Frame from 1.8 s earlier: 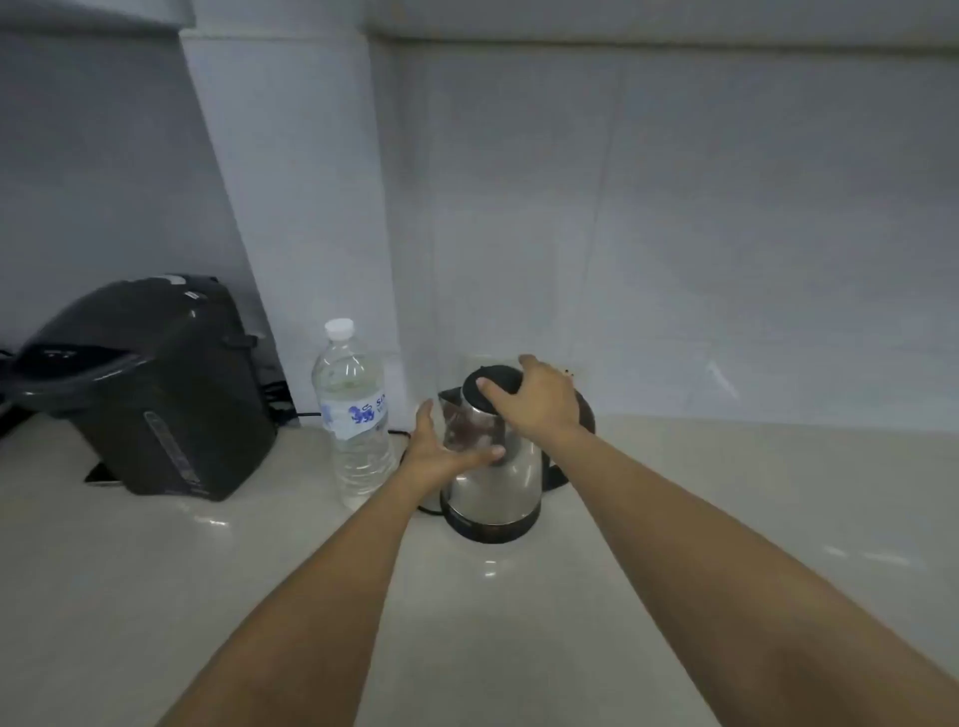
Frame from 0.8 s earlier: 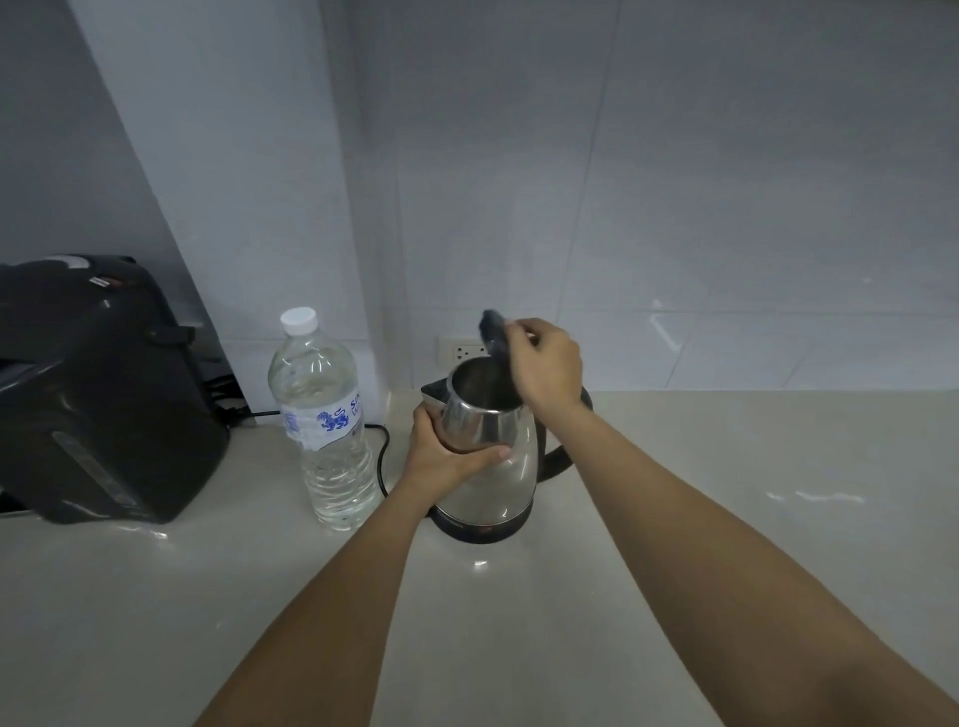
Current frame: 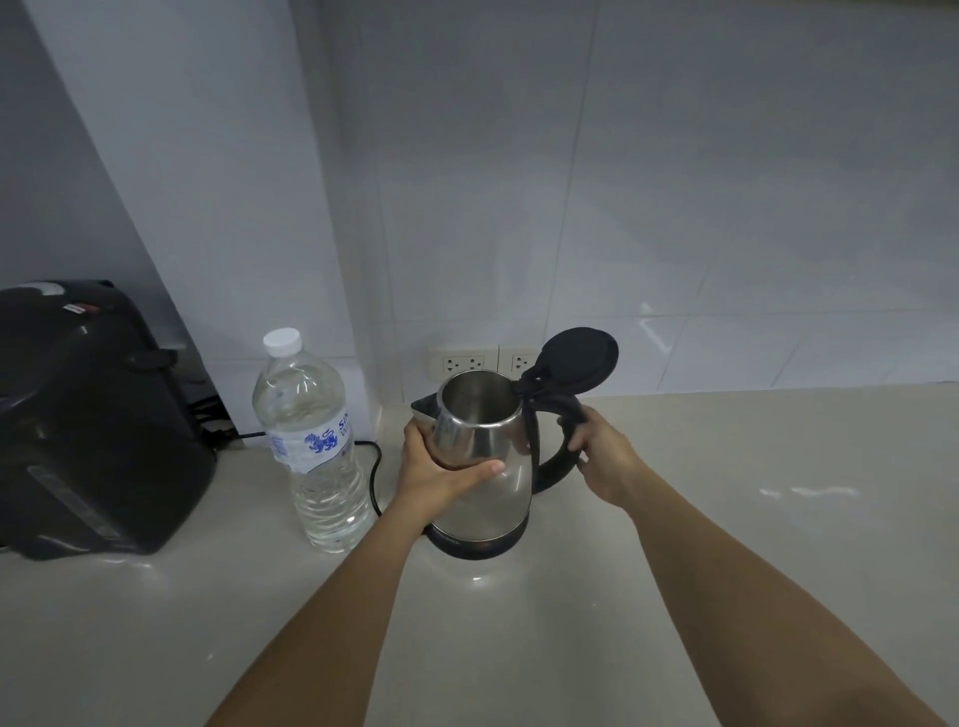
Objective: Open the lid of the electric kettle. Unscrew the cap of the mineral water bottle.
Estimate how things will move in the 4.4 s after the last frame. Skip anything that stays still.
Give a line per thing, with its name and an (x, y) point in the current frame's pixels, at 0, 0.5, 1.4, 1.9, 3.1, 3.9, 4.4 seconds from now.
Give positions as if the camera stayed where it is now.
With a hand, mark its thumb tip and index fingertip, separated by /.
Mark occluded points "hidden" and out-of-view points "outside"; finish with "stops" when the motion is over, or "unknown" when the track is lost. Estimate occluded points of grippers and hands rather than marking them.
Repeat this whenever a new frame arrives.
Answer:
stainless steel electric kettle: (479, 466) (481, 461) (476, 625) (472, 627) (469, 618) (477, 623) (477, 623)
clear plastic water bottle: (312, 445) (312, 445) (312, 445) (312, 445) (311, 462) (290, 648) (327, 707)
white bottle cap: (283, 342) (283, 342) (283, 342) (283, 342) (273, 363) (230, 529) (264, 607)
left hand: (500, 464)/(438, 419) (501, 462)/(435, 418) (498, 663)/(418, 594) (441, 625)/(398, 558) (298, 368)/(286, 370) (274, 520)/(268, 523) (319, 581)/(308, 594)
right hand: (572, 447)/(558, 414) (564, 420)/(569, 404) (579, 575)/(576, 550) (580, 589)/(574, 538) (586, 577)/(580, 546) (597, 595)/(595, 574) outside/(502, 698)

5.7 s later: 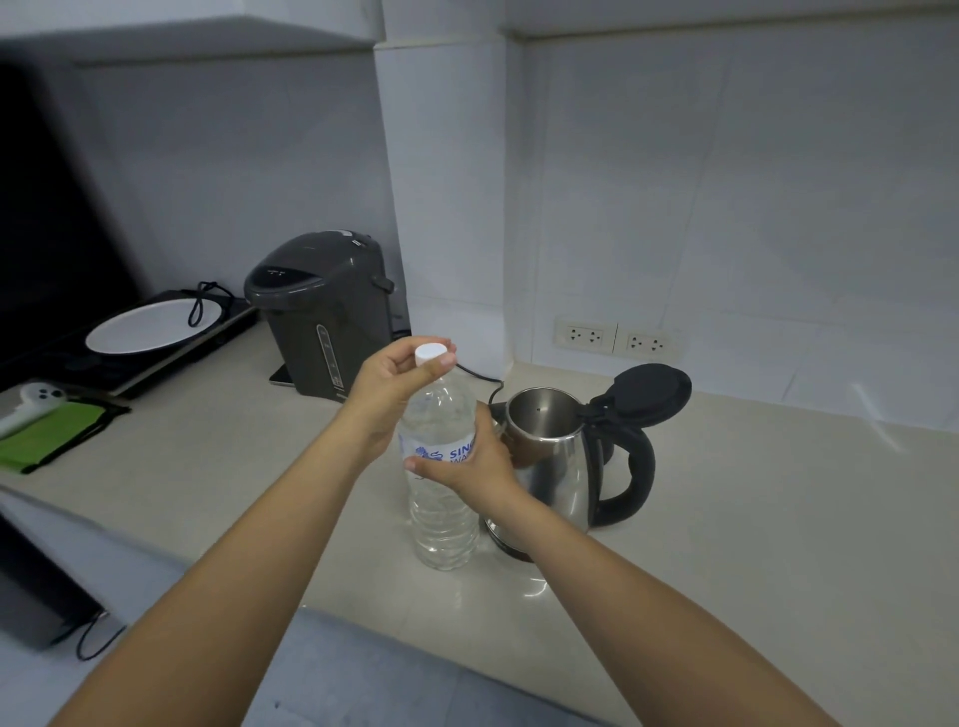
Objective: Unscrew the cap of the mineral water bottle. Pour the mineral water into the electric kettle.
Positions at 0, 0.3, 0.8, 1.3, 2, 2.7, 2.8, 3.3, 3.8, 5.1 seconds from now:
clear plastic water bottle: (441, 459) (439, 461) (439, 460) (434, 458) (437, 465) (442, 464) (445, 466) (495, 510) (592, 507) (693, 576)
white bottle cap: (432, 354) (428, 356) (431, 351) (424, 343) (390, 481) (378, 498) stops
left hand: (454, 356)/(452, 344) (431, 356)/(451, 347) (449, 351)/(455, 336) (456, 337)/(424, 339) (400, 489)/(396, 482) (407, 400)/(443, 407) (409, 402)/(457, 395) (442, 377)/(478, 400) (529, 467)/(507, 431) (531, 465)/(515, 423)
right hand: (405, 462)/(451, 404) (403, 465)/(447, 407) (407, 465)/(451, 404) (400, 465)/(447, 404) (407, 513)/(455, 443) (405, 499)/(443, 453) (408, 500)/(446, 454) (465, 561)/(493, 511) (565, 560)/(595, 513) (642, 590)/(706, 573)

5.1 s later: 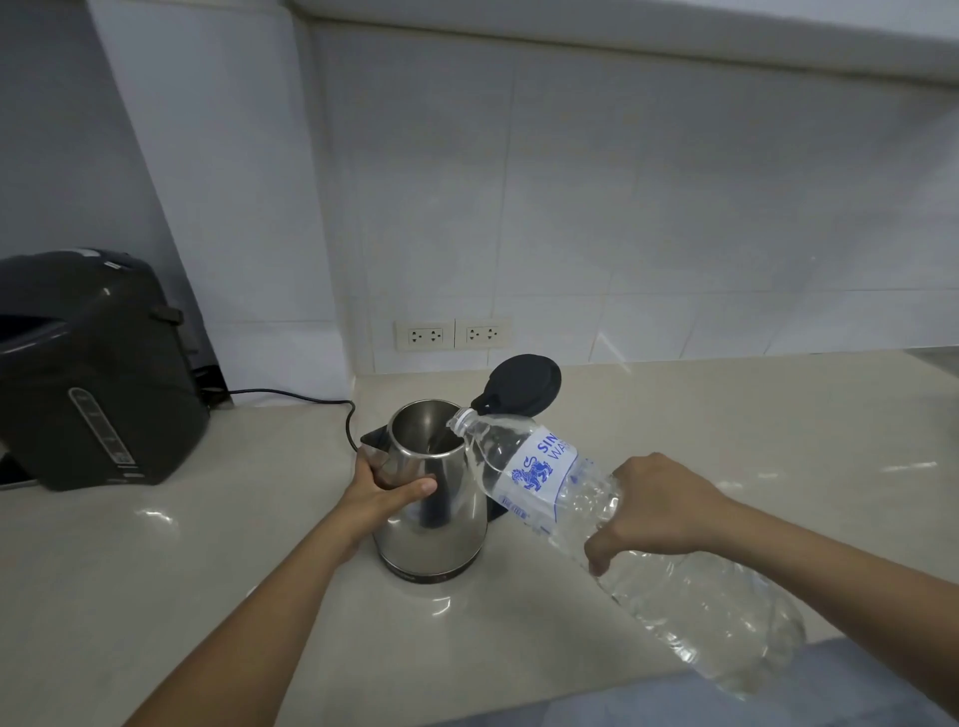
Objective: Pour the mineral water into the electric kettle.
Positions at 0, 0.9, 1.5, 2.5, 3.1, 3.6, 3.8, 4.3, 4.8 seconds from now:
clear plastic water bottle: (617, 540) (644, 517) (638, 517) (638, 515) (636, 510) (640, 514) (638, 517) (632, 519) (578, 501)
left hand: (435, 488)/(395, 446) (433, 486)/(390, 441) (434, 486)/(389, 443) (433, 486)/(388, 442) (433, 487)/(390, 442) (434, 489)/(392, 443) (437, 488)/(392, 443) (433, 489)/(389, 450) (368, 459)/(346, 455)
right hand: (586, 572)/(621, 531) (610, 548)/(652, 502) (606, 551)/(650, 497) (606, 547)/(649, 490) (604, 543)/(646, 486) (606, 544)/(650, 487) (604, 547)/(649, 487) (594, 551)/(640, 499) (557, 542)/(589, 524)

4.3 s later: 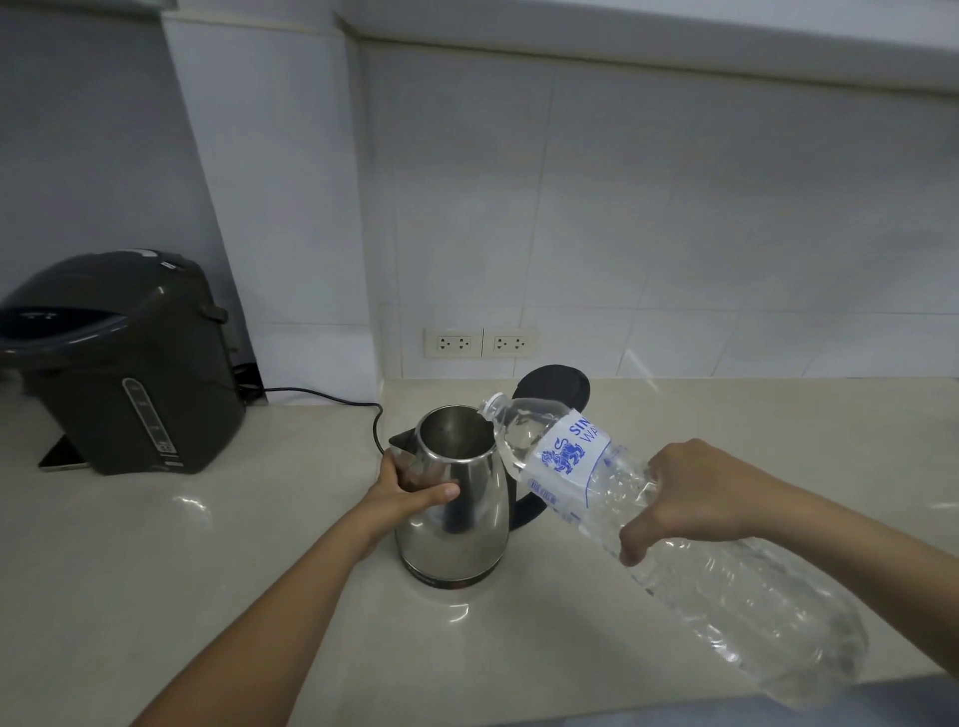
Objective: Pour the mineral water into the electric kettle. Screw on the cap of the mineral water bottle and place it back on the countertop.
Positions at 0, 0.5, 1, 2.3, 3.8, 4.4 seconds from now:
clear plastic water bottle: (659, 535) (604, 515) (543, 489) (343, 513) (323, 500) (317, 495)
white bottle cap: (284, 585) (288, 587) (292, 589) (318, 372) (303, 383) (296, 387)
left hand: (458, 493)/(415, 453) (395, 460)/(373, 456) (285, 632)/(284, 600) (341, 377)/(331, 360) (324, 388)/(322, 379) (299, 376)/(325, 377)
right hand: (619, 565)/(668, 516) (581, 555)/(614, 538) (517, 539)/(537, 501) (306, 566)/(341, 518) (288, 554)/(334, 494) (331, 559)/(371, 469)

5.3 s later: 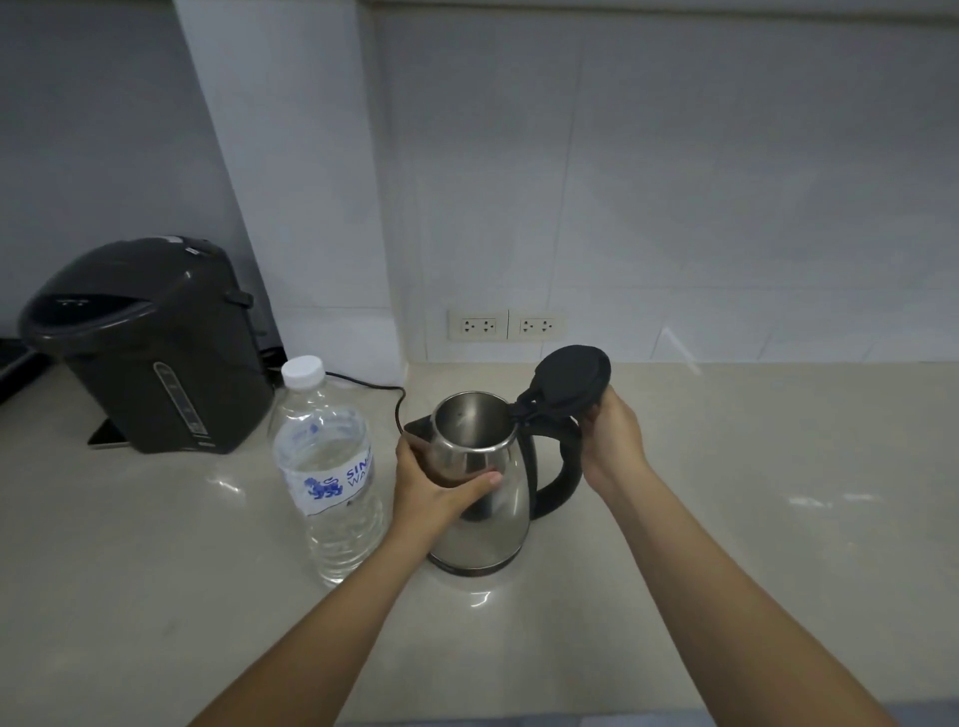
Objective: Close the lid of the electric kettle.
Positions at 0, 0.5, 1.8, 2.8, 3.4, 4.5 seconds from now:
stainless steel electric kettle: (477, 484) (475, 486) (474, 483) (470, 480) (469, 479) (481, 363)
clear plastic water bottle: (330, 478) (330, 478) (330, 478) (318, 396) (321, 379) (321, 379)
white bottle cap: (303, 372) (303, 372) (303, 372) (299, 287) stops
left hand: (503, 480)/(431, 432) (499, 480)/(433, 439) (466, 476)/(424, 437) (356, 382)/(283, 358) (373, 387)/(279, 354) (478, 381)/(458, 337)
right hand: (579, 389)/(560, 385) (484, 365)/(498, 362) (578, 386)/(556, 375) (558, 457)/(548, 437) (555, 447)/(548, 441) (561, 341)/(559, 339)

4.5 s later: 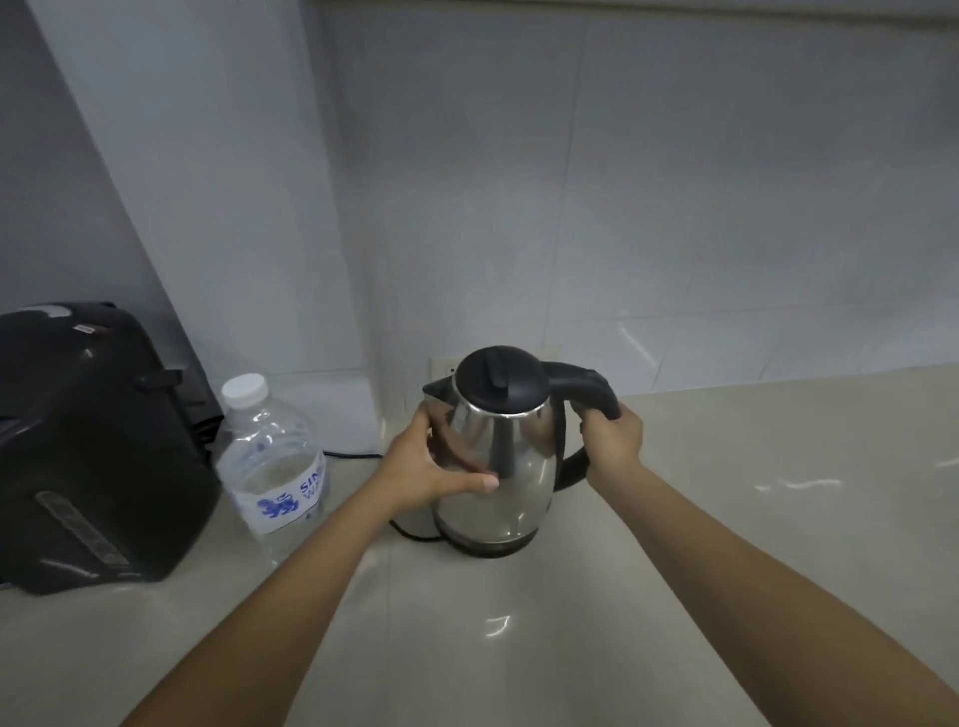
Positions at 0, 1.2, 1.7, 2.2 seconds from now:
left hand: (498, 483)/(458, 414) (511, 491)/(446, 428) stops
right hand: (582, 406)/(578, 403) (576, 405)/(565, 399) (575, 379)/(559, 391) (589, 425)/(577, 405)

